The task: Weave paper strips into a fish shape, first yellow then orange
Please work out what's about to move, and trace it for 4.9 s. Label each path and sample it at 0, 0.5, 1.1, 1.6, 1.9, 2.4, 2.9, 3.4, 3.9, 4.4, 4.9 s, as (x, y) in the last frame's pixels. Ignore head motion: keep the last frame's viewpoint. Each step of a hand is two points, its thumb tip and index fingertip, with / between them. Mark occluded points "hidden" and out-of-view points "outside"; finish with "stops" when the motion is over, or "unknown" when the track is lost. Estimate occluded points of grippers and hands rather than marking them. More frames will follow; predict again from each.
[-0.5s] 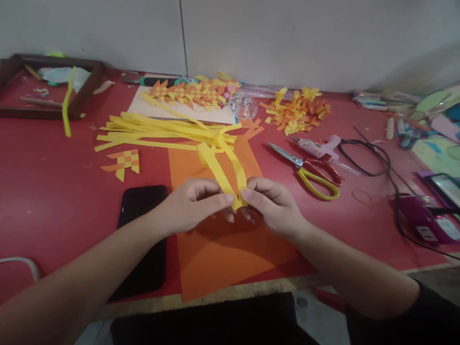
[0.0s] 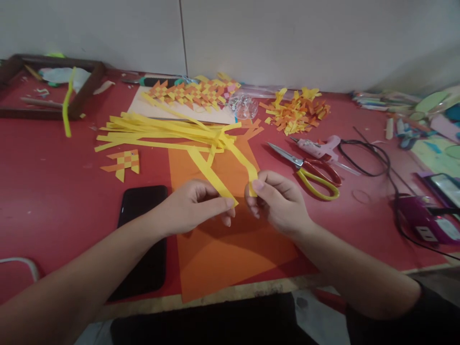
yellow paper strip: (211, 175) (212, 186) (204, 189) (164, 125) (175, 118) hidden hidden hidden hidden hidden hidden
yellow paper strip: (239, 156) (227, 168) (210, 151) (171, 121) (179, 116) hidden hidden hidden hidden hidden hidden
bundle of yellow paper strips: (167, 131) (167, 131) (167, 131) (167, 131) (167, 131) (168, 127) (177, 129) (180, 129) (178, 128) (178, 125) (177, 108)
left hand: (235, 202)/(231, 219) (243, 226)/(235, 233) (220, 173)/(205, 174) (154, 98)/(139, 103) (149, 104)/(134, 106) (174, 153)/(182, 133) (179, 142)/(183, 119) (173, 141)/(176, 135) (173, 142)/(176, 135) (166, 135)/(172, 133) (164, 118)/(165, 116)
right hand: (250, 182)/(256, 198) (232, 209)/(244, 204) (231, 217)/(239, 204) (242, 158)/(241, 161) (230, 132)/(228, 137) (188, 132)/(197, 115) (184, 157)/(184, 123) (194, 144)/(188, 123) (190, 140)/(185, 133) (192, 144)/(185, 131) (191, 124)/(185, 115)

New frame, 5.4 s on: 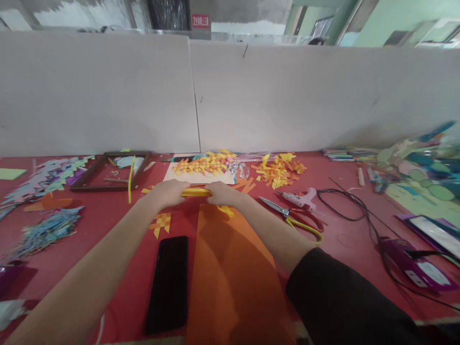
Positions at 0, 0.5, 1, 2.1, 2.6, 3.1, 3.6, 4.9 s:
bundle of yellow paper strips: (195, 192) (195, 183) (194, 181) (189, 192) stops
orange paper sheet: (231, 264) (231, 264) (231, 264) (234, 265) (239, 270) (243, 248) (246, 249) (244, 246)
left hand: (183, 197)/(185, 195) (173, 188)/(178, 182) (173, 191)/(176, 167) (208, 268)/(219, 221) (211, 278)/(218, 230) (221, 272)/(219, 230) (226, 268)/(221, 230) (218, 266)/(215, 227)
right hand: (208, 201)/(206, 200) (216, 191)/(211, 181) (216, 188)/(215, 173) (247, 227)/(251, 213) (244, 221)/(245, 207) (261, 220)/(268, 228) (265, 220)/(269, 223) (263, 211)/(257, 216)

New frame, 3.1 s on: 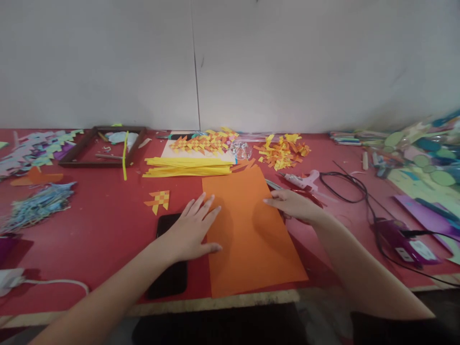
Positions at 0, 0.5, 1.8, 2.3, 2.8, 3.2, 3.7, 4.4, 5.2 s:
orange paper sheet: (243, 225) (246, 227) (244, 223) (233, 221) (231, 221) (230, 221) (231, 221) (231, 223) (233, 232)
left hand: (220, 246)/(219, 209) (225, 243)/(220, 209) (217, 241)/(215, 206) (217, 219)/(211, 195) (220, 246)/(219, 208) (220, 248)/(220, 209) (222, 254)/(220, 210) (224, 258)/(219, 211) (221, 256)/(220, 216)
right hand: (262, 200)/(268, 207) (266, 200)/(270, 202) (266, 190)/(259, 195) (241, 246)/(229, 224) (240, 262)/(224, 227) (240, 262)/(224, 229) (240, 262)/(224, 229) (238, 262)/(224, 228) (242, 231)/(234, 213)

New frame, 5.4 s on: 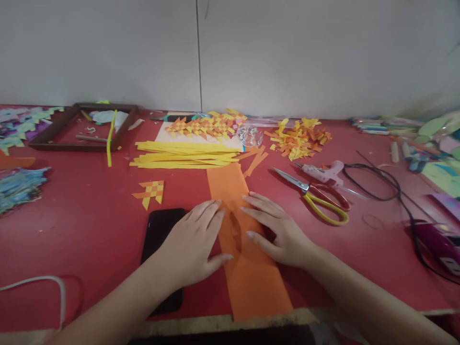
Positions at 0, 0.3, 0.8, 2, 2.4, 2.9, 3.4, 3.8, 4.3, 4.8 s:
orange paper sheet: (241, 233) (241, 233) (241, 233) (241, 234) (241, 234) (241, 234) (240, 234) (240, 232) (241, 237) (251, 238)
left hand: (229, 256)/(223, 212) (231, 256)/(223, 209) (231, 257)/(222, 210) (237, 252)/(235, 207) (235, 249)/(235, 206) (240, 253)/(233, 206) (240, 255)/(231, 202) (240, 254)/(230, 202) (237, 227)/(230, 200) (218, 202)/(209, 186)
right hand: (251, 232)/(241, 210) (251, 233)/(242, 210) (250, 233)/(240, 211) (251, 221)/(242, 198) (244, 190)/(234, 177) (237, 181)/(231, 166) (253, 202)/(245, 192) (272, 247)/(258, 223) (275, 254)/(266, 222) (240, 212)/(248, 204)

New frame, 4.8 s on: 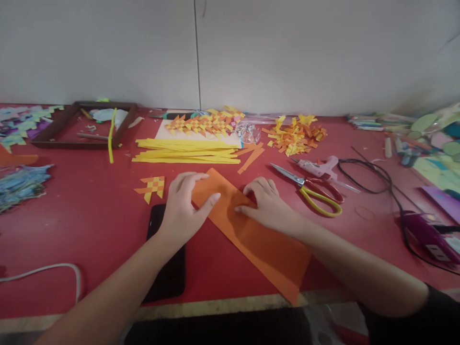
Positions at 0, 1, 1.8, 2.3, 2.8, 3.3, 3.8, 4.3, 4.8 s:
orange paper sheet: (248, 228) (256, 275) (253, 268) (236, 231) (221, 201) (246, 251) (248, 268) (250, 268) (241, 242)
left hand: (217, 195)/(208, 180) (232, 215)/(226, 215) (223, 202)/(220, 207) (194, 175)/(191, 177) (167, 161)/(165, 161) (208, 184)/(204, 187) (219, 199)/(215, 204) (220, 201)/(217, 205) (201, 179)/(199, 183)
right hand: (238, 205)/(246, 198) (231, 205)/(232, 205) (235, 208)/(236, 209) (255, 213)/(255, 214) (287, 206)/(287, 207) (267, 187)/(268, 188) (223, 197)/(223, 197) (224, 199)/(225, 199) (243, 208)/(243, 208)

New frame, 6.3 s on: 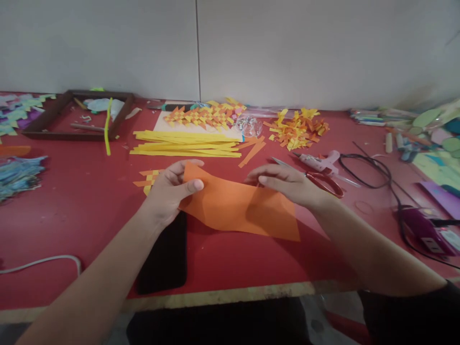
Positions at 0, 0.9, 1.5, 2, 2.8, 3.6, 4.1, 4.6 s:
orange paper sheet: (239, 206) (270, 237) (254, 253) (253, 251) (255, 249) (250, 245) (248, 243) (235, 235)
left hand: (206, 180)/(199, 166) (198, 170)/(202, 155) (223, 184)/(221, 179) (226, 180)/(221, 185) (224, 181)/(221, 188) (217, 174)/(212, 181) (212, 170)/(209, 176) (181, 143)/(185, 144)
right hand: (258, 181)/(251, 180) (232, 186)/(242, 188) (239, 183)/(238, 163) (225, 182)/(227, 180) (224, 182)/(225, 183) (241, 174)/(243, 172) (241, 169)/(247, 167) (248, 168)/(248, 164)

